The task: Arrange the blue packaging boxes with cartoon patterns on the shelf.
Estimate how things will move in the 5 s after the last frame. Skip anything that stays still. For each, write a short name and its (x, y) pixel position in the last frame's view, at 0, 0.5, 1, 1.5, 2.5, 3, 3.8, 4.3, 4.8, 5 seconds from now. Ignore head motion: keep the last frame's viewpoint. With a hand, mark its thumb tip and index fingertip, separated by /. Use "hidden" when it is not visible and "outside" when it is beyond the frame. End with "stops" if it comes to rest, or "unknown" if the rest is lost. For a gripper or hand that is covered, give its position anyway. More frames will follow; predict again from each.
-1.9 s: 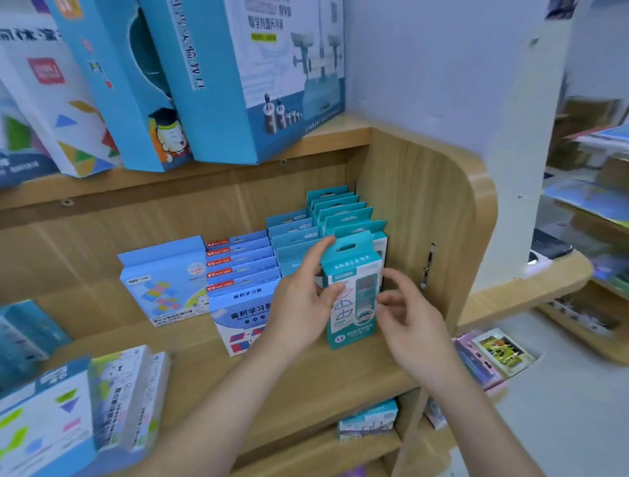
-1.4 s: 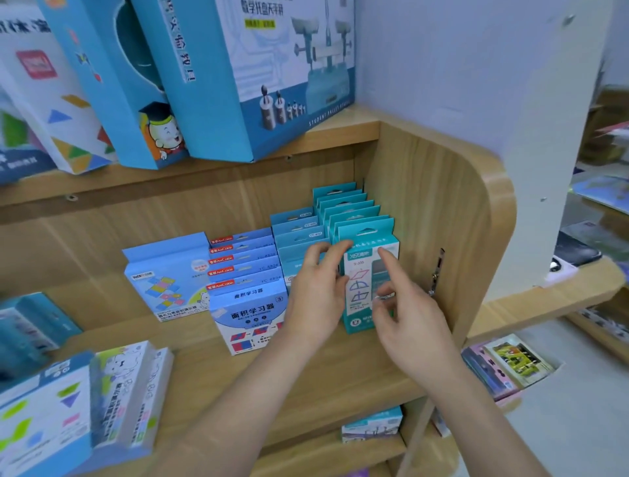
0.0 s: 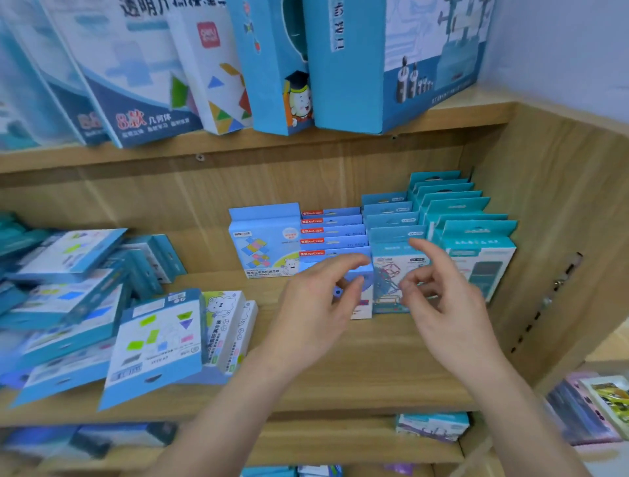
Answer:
blue box with colorful shapes: (155, 344) (178, 332) (144, 292) (149, 292) (209, 252) (206, 253) (190, 246) stops
light blue cartoon bear box: (221, 329) (221, 329) (221, 329) (221, 329) (221, 329) (221, 329) (221, 329) (193, 331) (196, 331) (202, 332)
left hand: (360, 280)/(370, 260) (173, 396)/(174, 323) (47, 269)/(73, 290) (75, 293)/(81, 272) (182, 241)/(178, 220) (180, 245)/(179, 215) (159, 298)/(169, 283) (131, 426)/(169, 360) (156, 390)/(166, 342) (157, 362)/(153, 323)
right hand: (403, 282)/(405, 239) (216, 336)/(200, 318) (123, 309)/(152, 258) (156, 304)/(161, 277) (243, 315)/(243, 284) (234, 277)/(233, 242) (212, 278)/(214, 241) (177, 367)/(188, 313) (209, 337)/(203, 333) (209, 357)/(241, 334)

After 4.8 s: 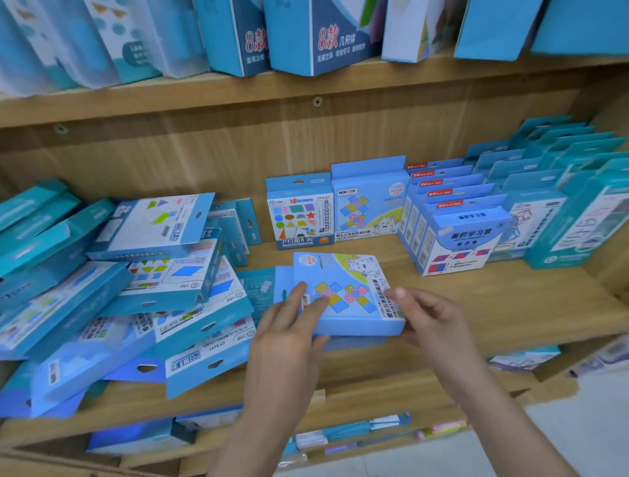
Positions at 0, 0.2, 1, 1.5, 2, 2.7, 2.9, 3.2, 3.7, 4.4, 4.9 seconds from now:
light blue cartoon bear box: (342, 293) (356, 293) (370, 247) (365, 207) (362, 220) (361, 218) (360, 219) (359, 220) (359, 228) stops
teal geometry stick box: (30, 201) (30, 201) (30, 201) (30, 201) (30, 201) (30, 201) (30, 201) (30, 201) (30, 201) (30, 201) (3, 223)
left hand: (325, 356)/(327, 306) (333, 326)/(342, 284) (328, 262)/(321, 244) (356, 197)/(351, 179) (354, 207)/(349, 189) (342, 215)/(329, 179) (345, 208)/(328, 183) (344, 210)/(329, 183) (292, 246)/(308, 236) outside outside
right hand: (389, 294)/(382, 291) (395, 314)/(409, 289) (399, 319)/(424, 263) (451, 181)/(450, 132) (401, 191)/(385, 160) (398, 190)/(391, 159) (396, 193)/(390, 163) (397, 193)/(386, 164) (360, 186)/(353, 171) (49, 228)/(25, 199) (7, 262)/outside

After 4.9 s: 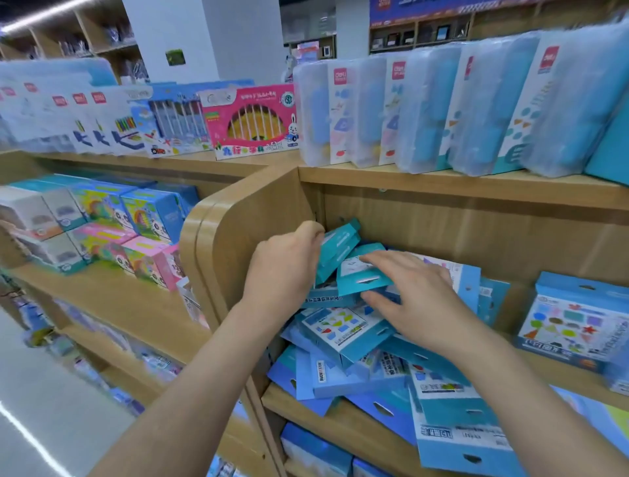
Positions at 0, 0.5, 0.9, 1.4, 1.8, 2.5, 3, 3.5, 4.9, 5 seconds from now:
teal geometry stick box: (332, 246) (344, 252) (415, 218) (471, 318) (436, 324) outside outside hidden hidden hidden
teal geometry stick box: (339, 259) (330, 259) (321, 259) (305, 245) (299, 270) (490, 350) outside hidden hidden hidden
left hand: (325, 236)/(320, 227) (319, 231)/(327, 239) (318, 272)/(310, 223) (269, 212)/(265, 244) (217, 221)/(242, 234) (490, 378)/(454, 310) outside unknown
right hand: (361, 286)/(356, 250) (335, 271)/(325, 208) (403, 218)/(414, 190) (490, 265)/(471, 243) (471, 278)/(442, 257) outside unknown

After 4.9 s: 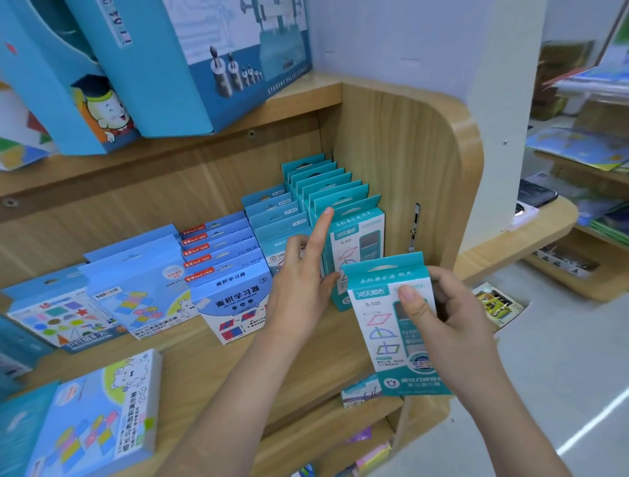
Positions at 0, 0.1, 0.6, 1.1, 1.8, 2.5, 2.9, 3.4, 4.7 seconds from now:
teal geometry stick box: (398, 327) (395, 323) (358, 274) (351, 267) (359, 267) (358, 270) (361, 270) (361, 270) (370, 274)
teal geometry stick box: (357, 246) (347, 212) stops
left hand: (337, 271)/(327, 206) (328, 267)/(312, 220) (346, 285)/(332, 267) (341, 281)/(326, 268) (343, 285)/(321, 252) (348, 284)/(324, 256) (356, 283)/(339, 267) (350, 283)/(333, 265) (337, 284)/(331, 280)
right hand: (405, 290)/(401, 278) (404, 289)/(400, 276) (383, 279)/(389, 233) (363, 273)/(368, 218) (347, 213)/(332, 175) (362, 237)/(352, 193) (369, 241)/(355, 198) (368, 239)/(357, 199) (382, 296)/(370, 260)

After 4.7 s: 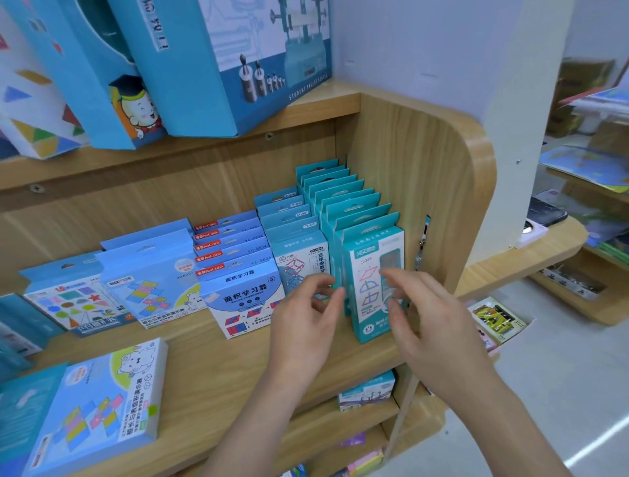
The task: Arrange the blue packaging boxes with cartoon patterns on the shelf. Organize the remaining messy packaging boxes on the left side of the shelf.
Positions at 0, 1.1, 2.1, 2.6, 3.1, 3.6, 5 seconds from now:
left hand: (342, 288)/(337, 283) outside outside outside outside unknown
right hand: (386, 302)/(377, 267) outside outside outside outside outside (13, 297)/(17, 254)

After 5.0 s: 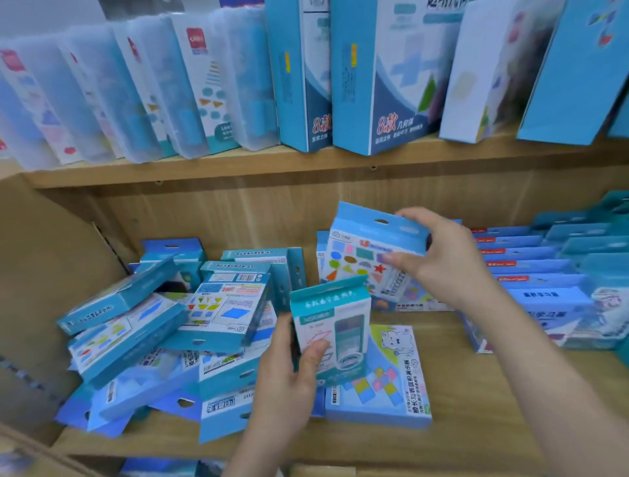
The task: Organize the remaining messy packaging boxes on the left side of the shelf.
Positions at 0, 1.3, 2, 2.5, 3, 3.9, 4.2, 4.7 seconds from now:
teal geometry stick box: (332, 329) (350, 334) (433, 362) (518, 385) outside outside outside outside
blue box with colorful shapes: (374, 256) (353, 276) stops
left hand: (324, 337)/(321, 320) (330, 323)/(310, 281) (390, 326)/(392, 324) (495, 387)/(483, 354) outside outside outside outside
right hand: (380, 256)/(388, 219) (364, 309)/(361, 291) (447, 322)/(431, 315) (480, 431)/(554, 350) outside outside outside outside

